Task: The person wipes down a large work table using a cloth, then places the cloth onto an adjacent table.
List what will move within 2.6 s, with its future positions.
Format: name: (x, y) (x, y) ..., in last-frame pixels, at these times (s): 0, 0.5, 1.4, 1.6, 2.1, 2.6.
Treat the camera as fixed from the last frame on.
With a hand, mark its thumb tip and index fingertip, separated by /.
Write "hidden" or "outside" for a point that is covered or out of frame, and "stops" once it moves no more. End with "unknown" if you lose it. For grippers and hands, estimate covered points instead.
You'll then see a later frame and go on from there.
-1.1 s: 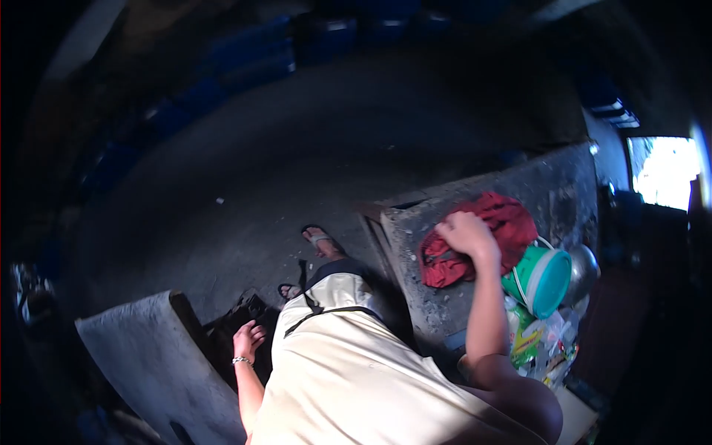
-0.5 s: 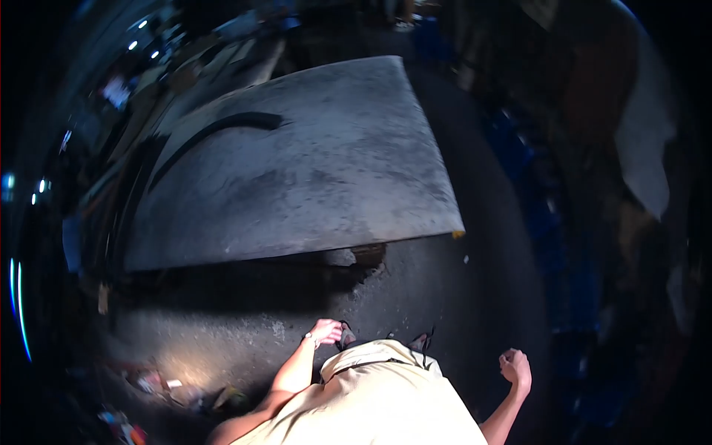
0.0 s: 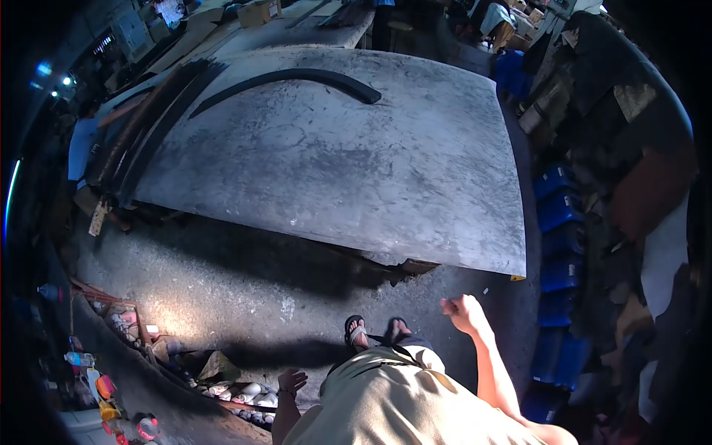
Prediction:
left hand: (293, 369)/(299, 369) (284, 355)/(290, 353) (236, 345)/(240, 344) (197, 318)/(200, 319) (203, 311)/(203, 308) (225, 266)/(226, 265)
right hand: (447, 305)/(449, 310) (372, 200)/(364, 196) (241, 270)/(247, 269) (221, 279)/(229, 279) (230, 290)/(240, 289) (261, 250)/(271, 256)

